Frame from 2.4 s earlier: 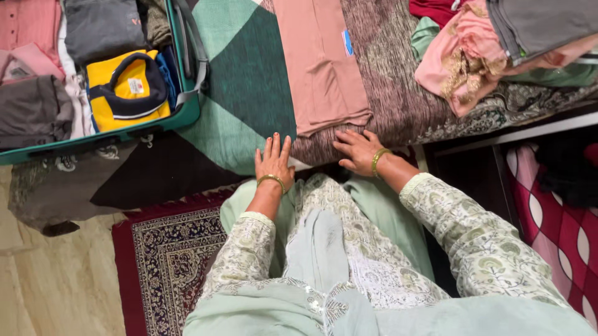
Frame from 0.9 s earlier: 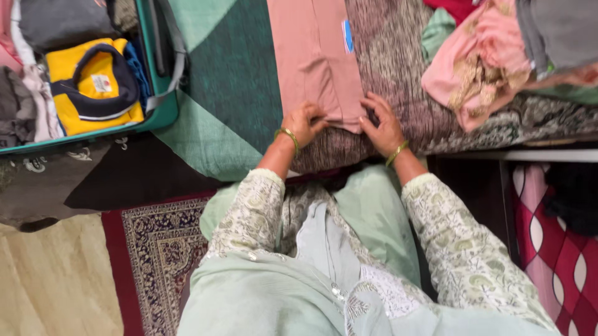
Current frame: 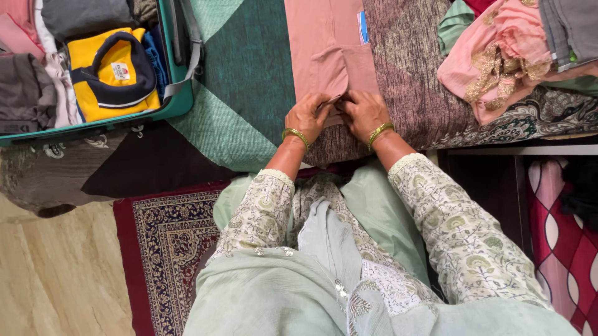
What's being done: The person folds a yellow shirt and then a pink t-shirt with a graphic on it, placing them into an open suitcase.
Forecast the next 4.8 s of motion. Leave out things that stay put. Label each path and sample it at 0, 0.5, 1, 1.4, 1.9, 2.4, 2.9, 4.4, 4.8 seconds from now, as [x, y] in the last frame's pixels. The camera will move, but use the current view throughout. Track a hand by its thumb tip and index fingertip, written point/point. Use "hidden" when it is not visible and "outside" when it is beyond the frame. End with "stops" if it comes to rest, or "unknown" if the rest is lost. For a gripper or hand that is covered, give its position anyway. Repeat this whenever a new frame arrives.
dusty pink t-shirt with blue graphic: [327, 33] [324, 35] [323, 35] [324, 39] [317, 25] [312, 14] [313, 22] stops
left hand: [329, 106]/[327, 98] [321, 115]/[325, 106] [323, 119]/[325, 110] [326, 117]/[326, 111] [334, 126]/[341, 107] [340, 127]/[343, 107] [342, 125]/[344, 108] [343, 130]/[346, 113] [344, 130]/[347, 111]
right hand: [345, 114]/[340, 106] [347, 115]/[346, 106] [347, 118]/[347, 111] [344, 123]/[343, 117] [351, 128]/[346, 119] [353, 33]/[358, 21] [358, 26]/[363, 28] [347, 26]/[352, 23] [352, 23]/[357, 21]

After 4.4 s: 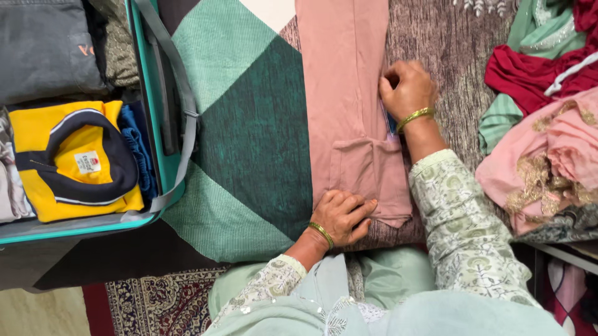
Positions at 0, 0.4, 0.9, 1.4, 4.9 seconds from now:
dusty pink t-shirt with blue graphic: [348, 91] [347, 94] [349, 94] [352, 94] [338, 102]
right hand: [383, 79]/[389, 76] [388, 75]/[396, 73] [389, 74]/[392, 76] [405, 47]/[407, 50] [386, 128]/[384, 120]

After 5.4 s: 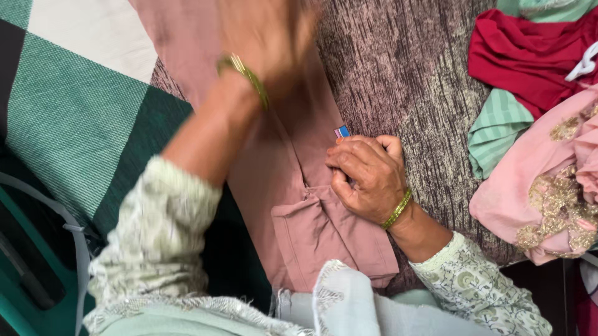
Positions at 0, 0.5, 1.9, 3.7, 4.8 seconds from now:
left hand: [314, 21]/outside [315, 95]/[302, 46] [337, 239]/[328, 211] [330, 227]/[320, 200] [352, 270]/[346, 236]
right hand: [337, 167]/[331, 162] [362, 136]/[350, 109] unknown

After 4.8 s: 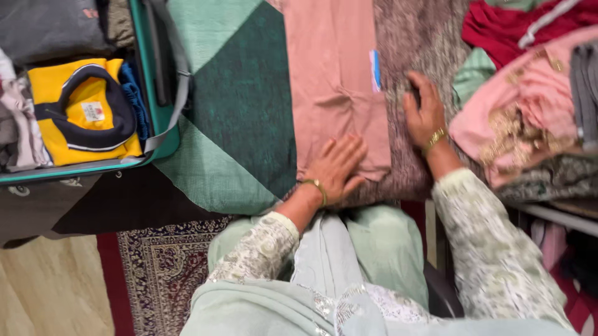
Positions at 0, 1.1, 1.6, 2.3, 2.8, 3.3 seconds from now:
dusty pink t-shirt with blue graphic: [334, 61] [334, 61] [334, 61] [334, 61] [344, 72] [341, 80]
left hand: [363, 180]/[366, 143] [366, 188]/[371, 153] [369, 189]/[369, 155] [342, 158]/[354, 140] outside outside
right hand: [403, 97]/[405, 79] [300, 15]/outside [292, 32]/outside [310, 56]/[297, 20] [310, 84]/[297, 51] [309, 88]/[294, 54]

